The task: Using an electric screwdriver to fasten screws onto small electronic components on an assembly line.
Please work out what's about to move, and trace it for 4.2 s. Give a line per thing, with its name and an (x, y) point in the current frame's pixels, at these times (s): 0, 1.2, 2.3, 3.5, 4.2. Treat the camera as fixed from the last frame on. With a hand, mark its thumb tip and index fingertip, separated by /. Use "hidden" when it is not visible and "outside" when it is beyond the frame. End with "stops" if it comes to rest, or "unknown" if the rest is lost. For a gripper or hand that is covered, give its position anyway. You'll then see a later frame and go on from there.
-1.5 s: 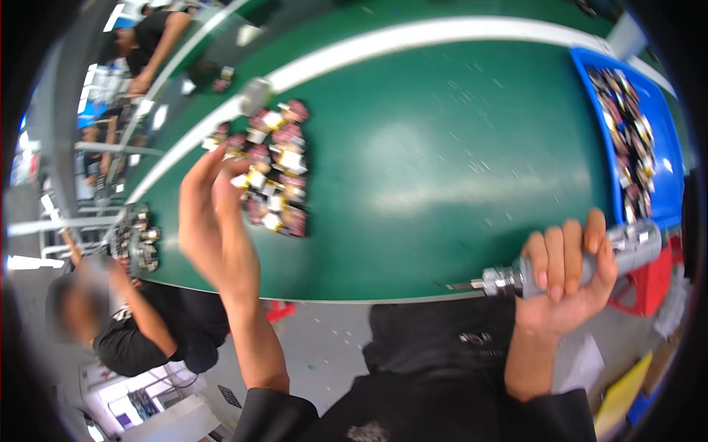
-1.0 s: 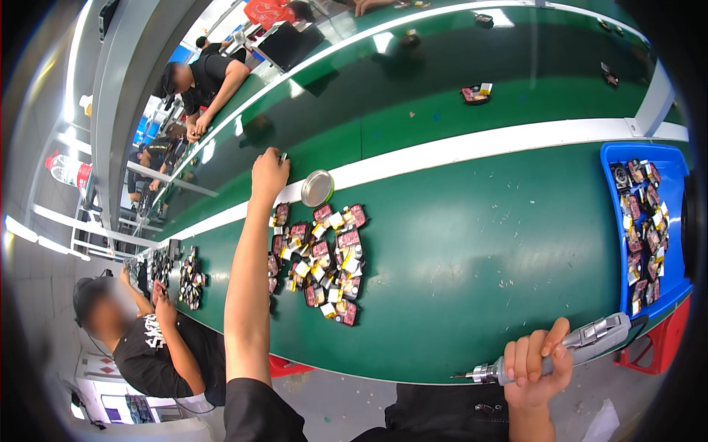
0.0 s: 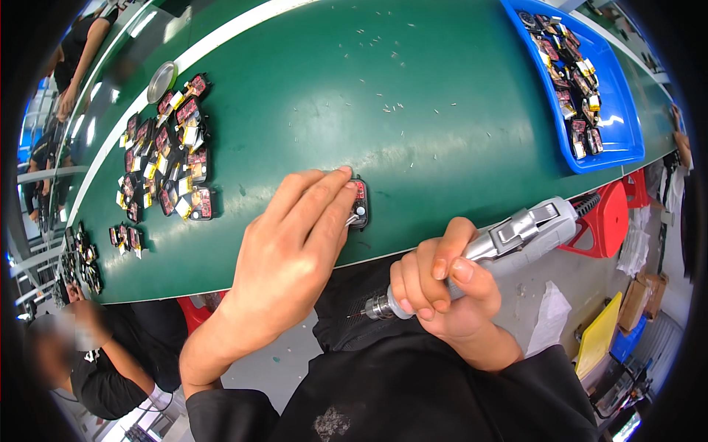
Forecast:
grey electric screwdriver: (485, 254) (487, 242) (508, 184) (502, 184) (498, 182)
small black component with pink label: (357, 204) (394, 227) (400, 233) stops
left hand: (332, 229)/(345, 185) (366, 254)/(369, 226) (365, 254)/(377, 223) stops
right hand: (461, 261)/(446, 273) (466, 251)/(448, 256) (575, 128)/(551, 159) (576, 128)/(544, 150) (570, 120)/(539, 147)

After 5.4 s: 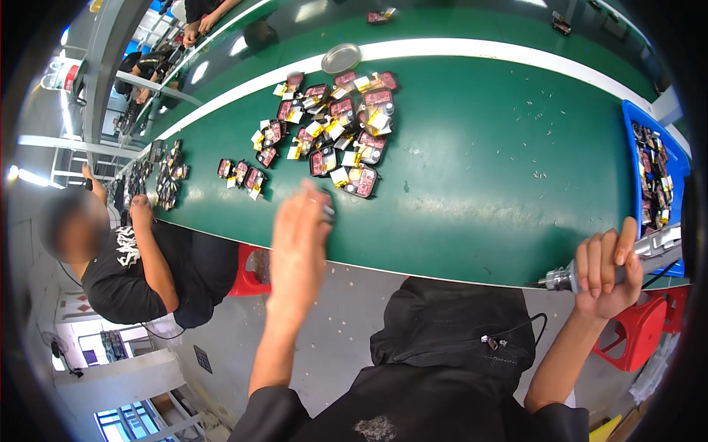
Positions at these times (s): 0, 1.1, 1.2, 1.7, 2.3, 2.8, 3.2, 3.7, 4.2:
grey electric screwdriver: (619, 262) (608, 264) (607, 264) (599, 289) (604, 289) (602, 284) (603, 263) (595, 261) (599, 271)
small black component with pink label: (326, 210) (274, 178) stops
small black component with pink label: (381, 17) (381, 17) (381, 17) (381, 17) (381, 17) (381, 17) (381, 17) (311, 36) (474, 139)
tiny silver screw: hidden hidden hidden (489, 288) (496, 286) (516, 277) (507, 259) (499, 265) (506, 274)
left hand: (321, 230)/(318, 196) (442, 209)/(442, 206) (446, 217)/(445, 215) (486, 285)/(487, 285) (494, 286)/(490, 283) (498, 283)/(492, 278) (341, 95)/(339, 98) (314, 41)/(301, 39) (415, 154)/(460, 121)
right hand: (632, 254)/(623, 258) (609, 252)/(595, 262) (610, 250)/(597, 261) (652, 271)/(637, 276) (655, 273)/(640, 278) (648, 268)/(634, 270) (630, 245)/(619, 250) (604, 245)/(591, 255) (605, 254)/(594, 260)

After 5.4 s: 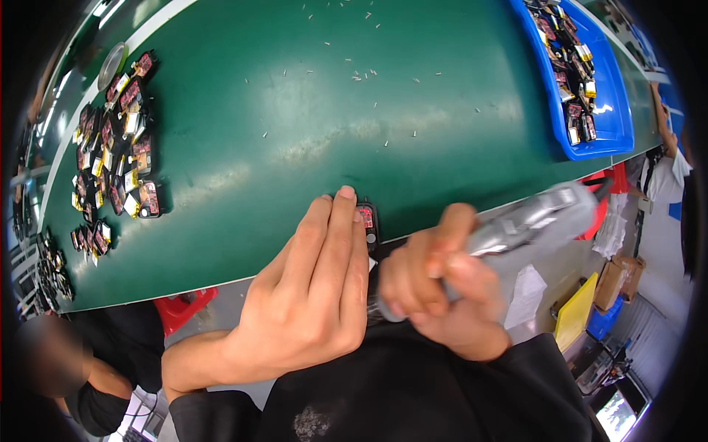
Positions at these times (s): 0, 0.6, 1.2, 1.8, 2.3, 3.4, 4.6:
grey electric screwdriver: (487, 249) (520, 193) (458, 187) (553, 202) (517, 184) (571, 255) (562, 227)
small black component with pink label: (366, 224) (373, 231) (371, 231) (197, 257) (93, 234) stops
tiny silver screw: hidden hidden hidden hidden hidden (338, 268) (368, 264)
left hand: (336, 253)/(335, 218) (328, 255)/(346, 223) (335, 249)/(349, 219) (202, 272)/(180, 239) (235, 117)/(228, 81) (328, 263)/(336, 259) (348, 258)/(358, 225)
right hand: (457, 249)/(438, 259) (629, 147)/(584, 178) (565, 80)/(501, 185) (601, 192)/(577, 170) (518, 163)/(495, 180) (647, 212)/(630, 235) (645, 197)/(629, 207)

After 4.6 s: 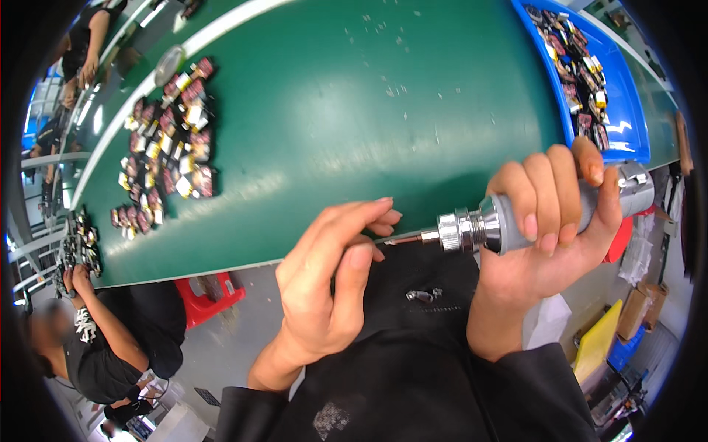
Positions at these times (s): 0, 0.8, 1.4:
grey electric screwdriver: (544, 213) (508, 187) (512, 187)
small black component with pink label: (190, 7) (192, 21) (260, 69)
tiny silver screw: (388, 242) (370, 226) (373, 233)
left hand: (373, 240)/(382, 214) (198, 27)/(178, 30) (239, 103)/(271, 47)
right hand: (622, 180)/(602, 189) (512, 171)/(498, 179) (523, 167)/(508, 175)

